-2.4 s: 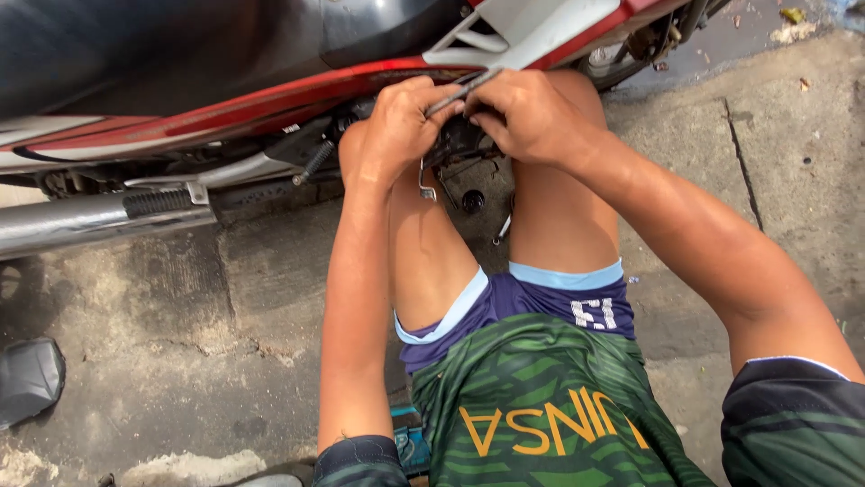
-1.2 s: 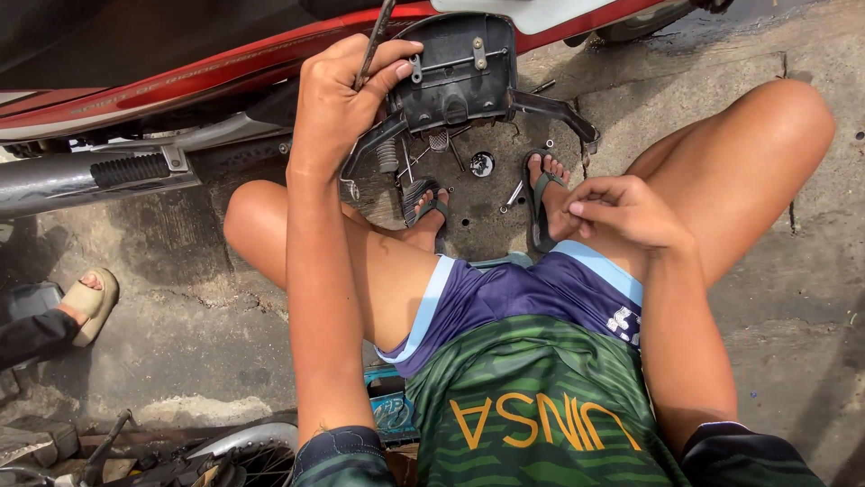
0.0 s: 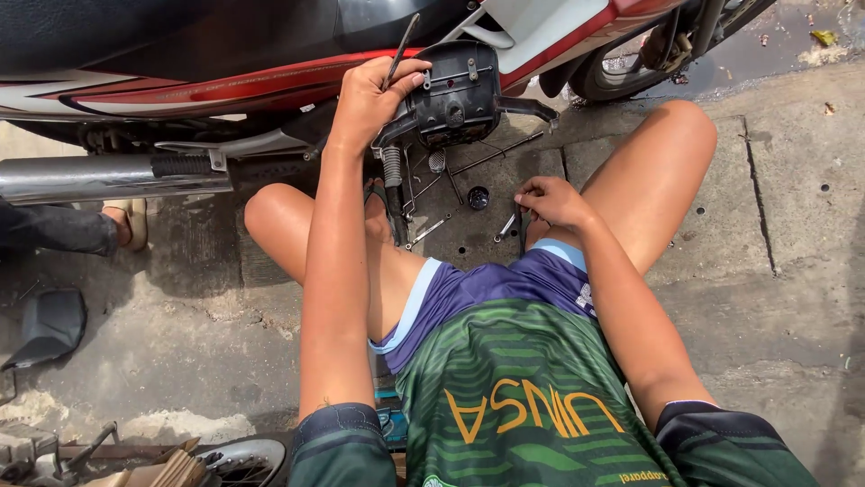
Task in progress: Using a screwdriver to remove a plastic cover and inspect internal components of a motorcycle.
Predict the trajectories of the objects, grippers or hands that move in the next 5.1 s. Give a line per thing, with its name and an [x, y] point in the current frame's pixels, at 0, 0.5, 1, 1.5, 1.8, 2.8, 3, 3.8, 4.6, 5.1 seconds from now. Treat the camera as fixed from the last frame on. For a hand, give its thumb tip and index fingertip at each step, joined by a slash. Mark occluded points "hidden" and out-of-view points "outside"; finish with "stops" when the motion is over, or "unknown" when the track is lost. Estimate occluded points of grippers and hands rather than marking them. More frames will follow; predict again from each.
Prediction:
screwdriver with orange handle: [388, 81] [387, 77] [373, 66] [372, 62] [365, 54] [377, 120] [383, 144] [433, 150] [428, 149] [422, 151]
black plastic carrier rack with metal brackets: [453, 101] [439, 73] [413, 35] [404, 27] [400, 21] [434, 116] [440, 135] [466, 139] stops
left hand: [423, 76]/[429, 68] [414, 66]/[418, 49] [385, 61]/[389, 25] [362, 77]/[391, 25] [361, 58]/[389, 23] [403, 110]/[408, 96] [409, 129]/[415, 116] [446, 146]/[456, 134] [441, 143]/[453, 128] [440, 142]/[451, 128]
right hand: [516, 197]/[518, 202] [476, 216]/[483, 222] [443, 234]/[450, 230] [438, 236]/[443, 231] [424, 233]/[428, 230] [457, 228]/[454, 224] [439, 207]/[425, 203] [463, 145]/[455, 142] [462, 148]/[462, 145] [452, 147]/[448, 145]

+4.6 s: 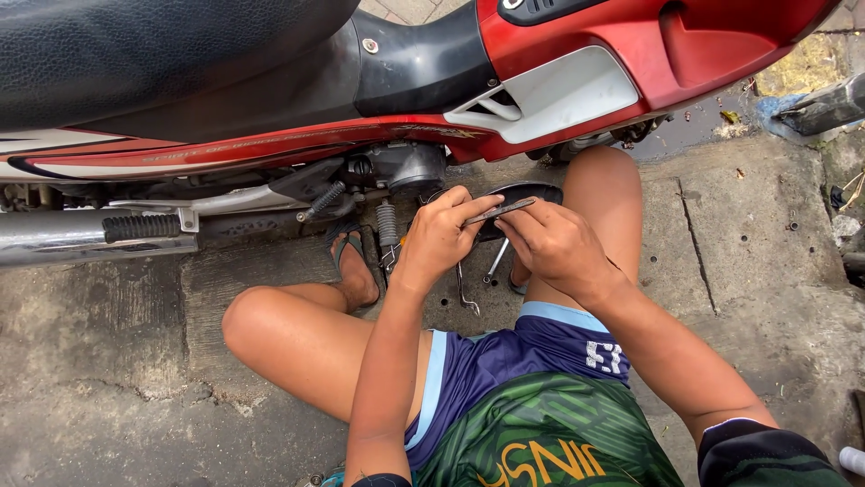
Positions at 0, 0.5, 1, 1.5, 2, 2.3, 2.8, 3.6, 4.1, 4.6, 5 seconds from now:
black plastic carrier rack with metal brackets: [514, 208] [515, 209] [516, 205] [515, 201] [515, 198] [517, 196] [518, 196] [517, 194] stops
right hand: [507, 221]/[507, 218] [503, 221]/[499, 220] [501, 221]/[504, 219] [500, 216]/[503, 216] [502, 218]/[504, 213] [504, 216]/[503, 212] [505, 210]/[511, 213] [518, 213]/[515, 210] [509, 212]/[504, 203] [506, 204]/[500, 199] [505, 201]/[499, 196]

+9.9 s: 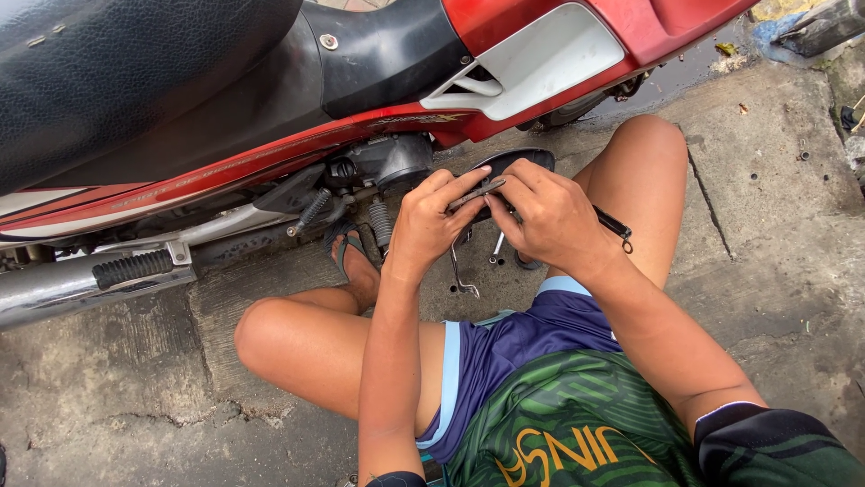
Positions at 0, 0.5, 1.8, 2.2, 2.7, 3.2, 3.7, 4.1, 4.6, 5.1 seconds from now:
screwdriver with orange handle: [453, 206] [452, 206] [451, 205] [450, 202] [421, 205] [406, 211] [401, 194] [399, 183] [395, 167] [362, 123]
black plastic carrier rack with metal brackets: [507, 165] [507, 164] [503, 163] [504, 161] [487, 182] [473, 189] [470, 179] [468, 169] [466, 154] [442, 115]
left hand: [480, 199]/[484, 173] [481, 199]/[484, 171] [480, 197]/[484, 171] [481, 195]/[484, 169] [458, 196]/[455, 161] [447, 203]/[442, 174] [444, 191]/[438, 162] [445, 179]/[438, 152] [436, 161]/[429, 132] [412, 118]/[401, 87]
right hand: [497, 194]/[499, 193] [497, 191]/[502, 197] [492, 194]/[502, 192] [491, 191]/[501, 188] [553, 172]/[563, 166] [538, 185]/[536, 188] [561, 158]/[552, 177] [564, 183]/[557, 192] [455, 264]/[464, 267] [455, 261]/[462, 259]

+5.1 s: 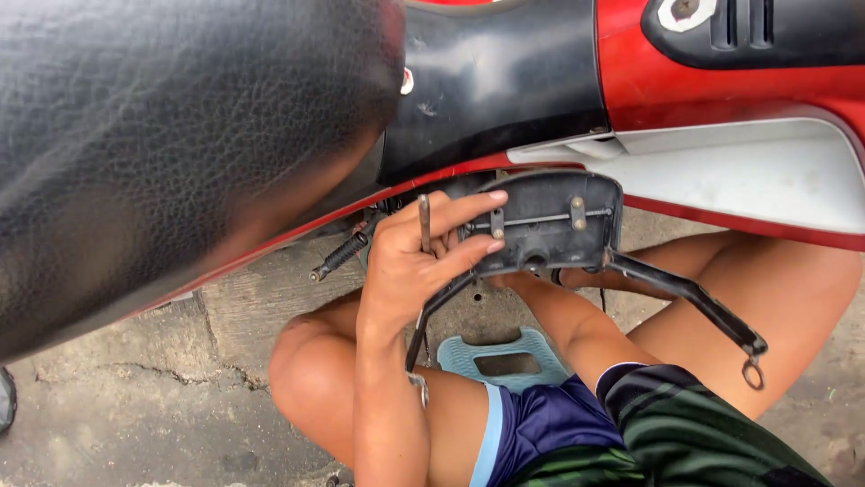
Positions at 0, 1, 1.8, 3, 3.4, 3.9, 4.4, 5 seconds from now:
screwdriver with orange handle: [426, 237] [365, 248] [483, 290] [485, 363] [474, 353] [494, 340] [496, 335] [489, 339]
black plastic carrier rack with metal brackets: [541, 227] [486, 181] [548, 238] stops
small black cup of bolts: hidden [562, 283] hidden [531, 331] [503, 318] [535, 327] [532, 318] [527, 320]
left hand: [501, 242]/[495, 194] [377, 221]/[375, 180] [511, 271]/[518, 257] [500, 325]/[505, 320] [490, 318]/[486, 318] [527, 323]/[519, 323] [536, 330]/[523, 316] [525, 322]/[518, 323]
right hand: [481, 262]/[488, 257] [538, 306]/[541, 286] [525, 275]/[539, 254] [533, 374]/[541, 375] [530, 388]/[526, 373] [538, 332]/[533, 320] [531, 330]/[531, 322] [545, 331]/[546, 326]

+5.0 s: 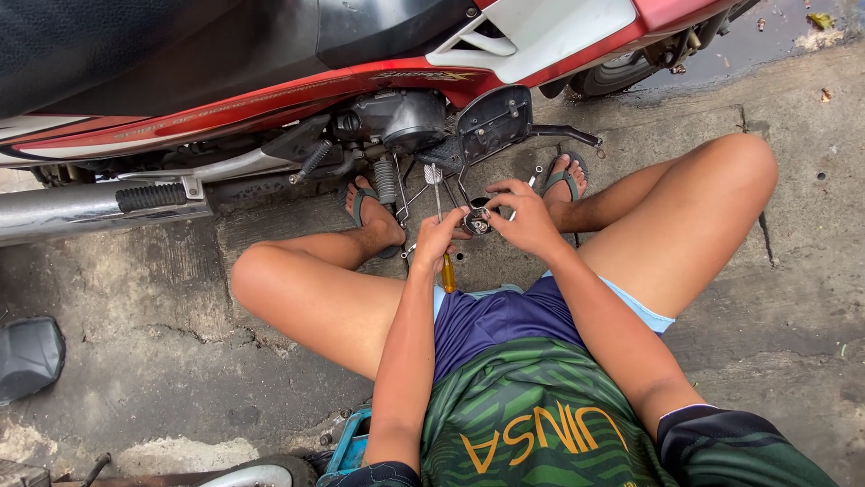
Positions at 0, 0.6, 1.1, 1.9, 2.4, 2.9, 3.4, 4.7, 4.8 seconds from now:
screwdriver with orange handle: [442, 230] [427, 228] [408, 221] [331, 159] [361, 160] [435, 167] [399, 160] [363, 113] [365, 116]
black plastic carrier rack with metal brackets: [487, 130] [487, 130] [487, 130] [487, 130] [487, 130] [482, 123] [430, 97] [402, 55] [405, 56]
small black cup of bolts: [477, 218] [465, 209] [487, 203] [475, 206] stops
left hand: [469, 210]/[468, 218] [450, 205]/[448, 206] [416, 198]/[422, 194] [352, 141]/[364, 136] [378, 148]/[386, 138] [455, 167]/[453, 150] [409, 142]/[412, 134] [375, 92]/[363, 76] [378, 97]/[365, 81]
right hand: [487, 216]/[487, 211] [504, 177]/[500, 190] [498, 195]/[503, 201] [481, 189]/[480, 177] [497, 172]/[500, 168] [483, 148]/[484, 147] [456, 114]/[458, 117] [429, 53]/[433, 72] [432, 59]/[435, 75]

